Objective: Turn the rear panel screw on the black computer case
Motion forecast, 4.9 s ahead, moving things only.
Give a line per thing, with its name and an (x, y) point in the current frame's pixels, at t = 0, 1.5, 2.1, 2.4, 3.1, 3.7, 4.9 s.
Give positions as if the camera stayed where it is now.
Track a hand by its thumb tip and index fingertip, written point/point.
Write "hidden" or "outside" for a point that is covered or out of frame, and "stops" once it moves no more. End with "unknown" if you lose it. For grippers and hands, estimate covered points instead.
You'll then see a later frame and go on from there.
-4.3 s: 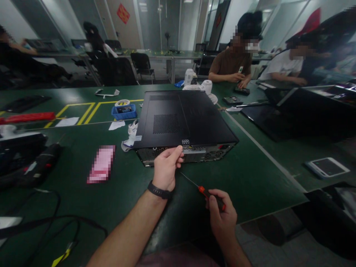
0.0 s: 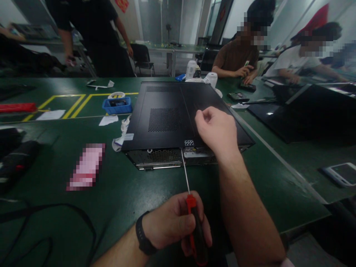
left hand: (192, 216)/(202, 218) (195, 229)/(211, 223) (195, 224)/(209, 222) (197, 230)/(206, 222) (192, 229)/(201, 222) (192, 226)/(202, 221) (191, 232)/(203, 225)

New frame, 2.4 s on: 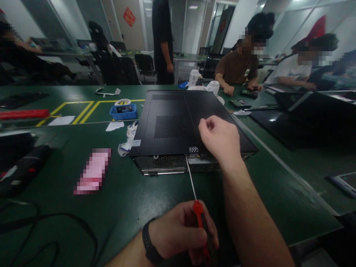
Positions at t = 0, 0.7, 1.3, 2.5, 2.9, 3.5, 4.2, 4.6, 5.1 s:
left hand: (203, 237)/(211, 230) (198, 237)/(207, 230) (198, 233)/(207, 229) (198, 240)/(209, 233) (197, 236)/(214, 236) (196, 229)/(209, 231) (195, 228)/(205, 232) (195, 245)/(206, 237) (198, 245)/(214, 243)

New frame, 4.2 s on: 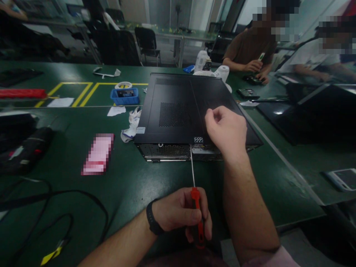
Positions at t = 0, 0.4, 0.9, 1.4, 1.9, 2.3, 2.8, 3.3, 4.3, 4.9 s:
left hand: (198, 211)/(205, 214) (197, 225)/(206, 219) (200, 225)/(213, 224) (198, 223)/(214, 219) (195, 229)/(204, 219) (198, 239)/(211, 227) (199, 232)/(214, 227) (197, 227)/(206, 221) (196, 242)/(208, 226) (196, 237)/(210, 225)

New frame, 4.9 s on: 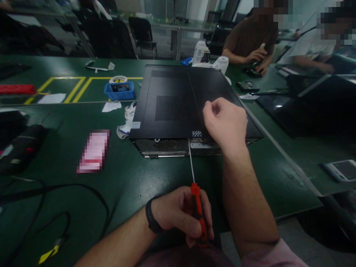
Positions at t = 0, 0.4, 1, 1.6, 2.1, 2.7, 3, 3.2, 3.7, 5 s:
left hand: (195, 233)/(209, 221) (197, 228)/(211, 220) (197, 232)/(208, 217) (198, 240)/(210, 221) (199, 231)/(218, 227) (195, 229)/(210, 222) (199, 240)/(217, 227) (198, 241)/(213, 225) (198, 236)/(212, 223) (198, 235)/(212, 227)

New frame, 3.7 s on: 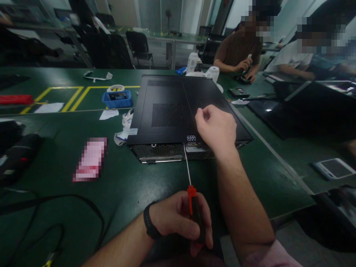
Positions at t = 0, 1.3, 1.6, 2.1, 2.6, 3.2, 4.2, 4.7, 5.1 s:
left hand: (194, 236)/(208, 224) (194, 235)/(208, 227) (193, 234)/(204, 225) (193, 239)/(201, 223) (193, 242)/(208, 229) (196, 242)/(213, 232) (191, 248)/(202, 227) (194, 243)/(210, 230) (194, 236)/(204, 226)

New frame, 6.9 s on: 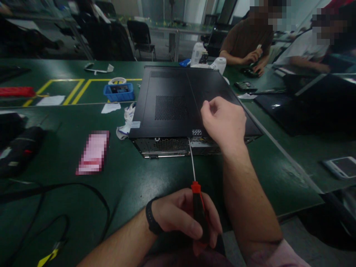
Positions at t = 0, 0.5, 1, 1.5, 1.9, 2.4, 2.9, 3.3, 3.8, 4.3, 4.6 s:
left hand: (198, 236)/(216, 229) (195, 238)/(207, 224) (203, 223)/(214, 237) (205, 227)/(219, 229) (206, 237)/(223, 228) (203, 239)/(212, 224) (201, 241)/(212, 226) (204, 239)/(223, 225) (204, 242)/(212, 221) (203, 238)/(218, 226) (199, 236)/(210, 223)

